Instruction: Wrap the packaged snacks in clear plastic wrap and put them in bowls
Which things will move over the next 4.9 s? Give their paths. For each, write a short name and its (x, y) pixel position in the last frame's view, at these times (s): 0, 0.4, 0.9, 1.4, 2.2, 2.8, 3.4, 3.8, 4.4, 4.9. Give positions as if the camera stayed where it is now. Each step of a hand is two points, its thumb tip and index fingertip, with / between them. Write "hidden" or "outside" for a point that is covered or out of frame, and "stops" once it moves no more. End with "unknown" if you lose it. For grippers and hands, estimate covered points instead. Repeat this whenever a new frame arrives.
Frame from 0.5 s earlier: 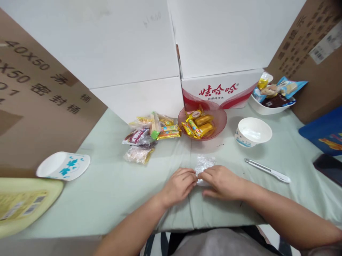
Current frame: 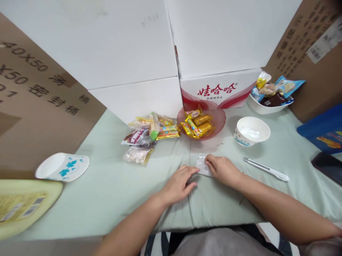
clear plastic wrap sheet: (204, 166) (201, 169) (200, 165) (196, 165) hidden hidden hidden hidden hidden hidden
clear plastic wrap sheet: (141, 122) (141, 122) (141, 122) (141, 122) (141, 122) (141, 122) (144, 119) (206, 174) (211, 178) (207, 175)
yellow packaged snack cake: (142, 121) (142, 121) (142, 121) (142, 121) (142, 121) (142, 121) (145, 116) (206, 175) (211, 179) (208, 175)
white utility knife: (266, 169) (266, 169) (266, 169) (266, 169) (266, 169) (262, 168) (262, 169) (237, 179) (253, 174) (260, 179)
left hand: (194, 183)/(199, 172) (192, 176)/(200, 174) (191, 174)/(198, 169) (191, 174)/(197, 170) (191, 175)/(195, 173) (164, 157)/(166, 143) (142, 122)/(145, 122) (206, 166)/(206, 164) (207, 175)/(208, 172) (190, 165)/(188, 162)
right hand: (207, 162)/(206, 164) (205, 166)/(206, 168) (206, 161)/(206, 160) (198, 169)/(194, 164) (239, 137)/(236, 138) (261, 169)/(261, 163) (266, 173)/(263, 165) (243, 183)/(235, 173) (248, 178)/(243, 170) (226, 175)/(223, 175)

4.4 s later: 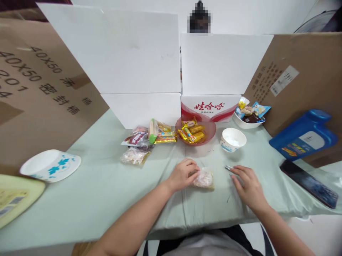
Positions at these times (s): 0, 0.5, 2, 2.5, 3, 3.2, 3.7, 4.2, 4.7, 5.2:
clear plastic wrap sheet: (203, 178) (200, 174) (200, 185) (198, 188) (208, 188) (201, 191) (195, 198) (194, 194) (193, 194) (196, 191)
yellow packaged snack cake: (203, 179) (201, 175) (202, 183) (207, 190) (206, 125) stops
white utility knife: (236, 172) (243, 175) stops
left hand: (200, 174)/(201, 172) (187, 163)/(185, 162) (180, 155)/(179, 154) (190, 174)/(194, 168) (189, 176)/(196, 165) (189, 176)/(195, 164) (191, 168)/(193, 164) (188, 166)/(184, 158) (190, 169)/(187, 164) (176, 243)/(185, 220)
right hand: (233, 177)/(230, 171) (216, 174)/(213, 175) (217, 189)/(213, 182) (212, 195)/(202, 183) (210, 122)/(209, 119) (196, 162)/(193, 156) (193, 191)/(195, 172) (197, 178)/(203, 157) (215, 205)/(209, 180) (238, 220)/(228, 213)

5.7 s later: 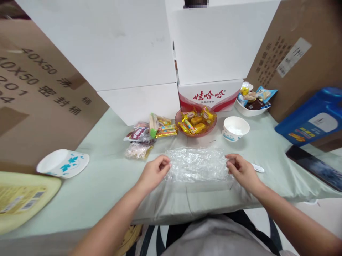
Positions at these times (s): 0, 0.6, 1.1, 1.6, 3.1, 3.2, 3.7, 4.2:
clear plastic wrap sheet: (197, 166) (194, 163) (195, 163) (195, 162) (199, 163) (198, 163) (198, 162) (207, 176)
left hand: (169, 165)/(169, 165) (170, 154)/(169, 149) (193, 177)/(194, 159) (189, 176)/(190, 154) (172, 154)/(171, 151) (170, 151)/(168, 148) (190, 178)/(192, 158) (198, 186)/(201, 176)
right hand: (228, 162)/(226, 158) (220, 151)/(220, 147) (221, 149)/(221, 145) (201, 169)/(202, 151) (227, 160)/(226, 158) (226, 160)/(226, 157) (211, 187)/(208, 163) (239, 206)/(232, 200)

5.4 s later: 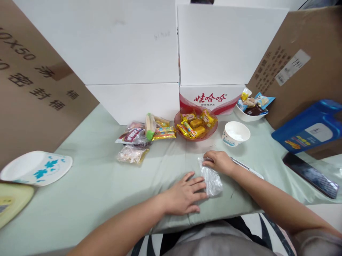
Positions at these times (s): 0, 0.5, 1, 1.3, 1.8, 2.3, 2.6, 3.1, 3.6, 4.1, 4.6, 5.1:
clear plastic wrap sheet: (211, 177) (209, 175) (210, 176) (208, 180) (206, 170) (206, 169) (201, 170) (225, 139) hidden hidden hidden hidden
clear plastic wrap sheet: (165, 133) (165, 133) (165, 133) (165, 133) (165, 133) (165, 133) (165, 133) (165, 133) (165, 133) (165, 133) (161, 136) (168, 146)
bunch of yellow snack sticks: (165, 133) (165, 133) (165, 133) (165, 133) (165, 133) (165, 133) (165, 133) (165, 133) (165, 133) (165, 133) (161, 136) (168, 147)
left hand: (202, 213)/(209, 197) (202, 213)/(212, 196) (201, 213)/(211, 196) (200, 204)/(206, 187) (193, 188)/(202, 177) (195, 188)/(204, 181) (195, 188)/(201, 178) (193, 187)/(199, 179) (189, 177)/(193, 171) (171, 156)/(172, 154) (159, 150)/(157, 145) (162, 150)/(158, 140)
right hand: (203, 163)/(204, 159) (209, 153)/(209, 151) (222, 196)/(218, 191) (215, 198)/(209, 196) (211, 165)/(209, 166) (209, 163)/(205, 160) (202, 171)/(197, 167) (227, 139)/(223, 138) unknown

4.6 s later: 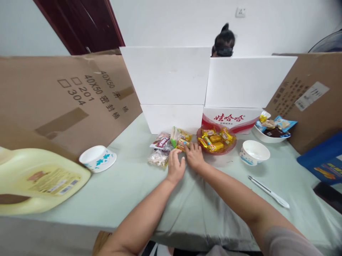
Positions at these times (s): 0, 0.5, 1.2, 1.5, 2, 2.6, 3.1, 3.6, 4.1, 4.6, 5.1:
clear plastic wrap sheet: (183, 146) (189, 156) (212, 184) (211, 184) (213, 181) (211, 179) (211, 181) (205, 197) (203, 196) (211, 195) (205, 202)
bunch of yellow snack sticks: (183, 146) (189, 157) (212, 184) (211, 185) (211, 182) (211, 180) (212, 181) (205, 186) (224, 191) (216, 140) (220, 143)
left hand: (182, 157)/(182, 152) (185, 157)/(183, 148) (207, 189)/(210, 174) (206, 185)/(207, 177) (193, 169)/(192, 166) (201, 176)/(202, 171) (201, 186)/(201, 186) (197, 174)/(204, 171) (199, 181)/(202, 170) (198, 181)/(202, 170) (195, 173)/(197, 164)
right hand: (186, 154)/(185, 146) (196, 165)/(191, 162) (262, 190)/(258, 183) (233, 189)/(223, 182) (262, 186)/(257, 182) (225, 187)/(222, 182) (224, 171)/(219, 168) (200, 208)/(199, 177) (225, 199)/(217, 176) (219, 147)/(216, 136) (218, 207)/(214, 187)

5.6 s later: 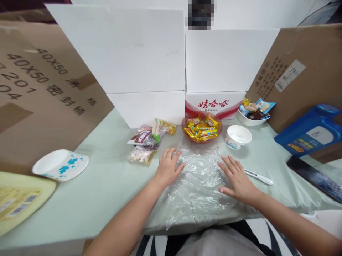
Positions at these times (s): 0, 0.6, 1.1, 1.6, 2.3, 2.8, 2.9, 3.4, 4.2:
clear plastic wrap sheet: (197, 185) (201, 178) (198, 170) (198, 171) (200, 171) (201, 170) (202, 170) (205, 166) (201, 167)
left hand: (184, 165)/(182, 156) (181, 211)/(185, 213) (174, 160)/(173, 153) (174, 160)/(175, 157) (194, 187)/(197, 166) (190, 191)/(189, 174) (187, 197)/(187, 184) (178, 177)/(180, 179) (194, 178)/(194, 161)
right hand: (218, 194)/(216, 166) (243, 193)/(236, 193) (226, 161)/(223, 158) (222, 162)/(223, 156) (204, 180)/(203, 159) (219, 190)/(213, 170) (226, 191)/(219, 177) (237, 180)/(231, 179) (210, 182)/(207, 165)

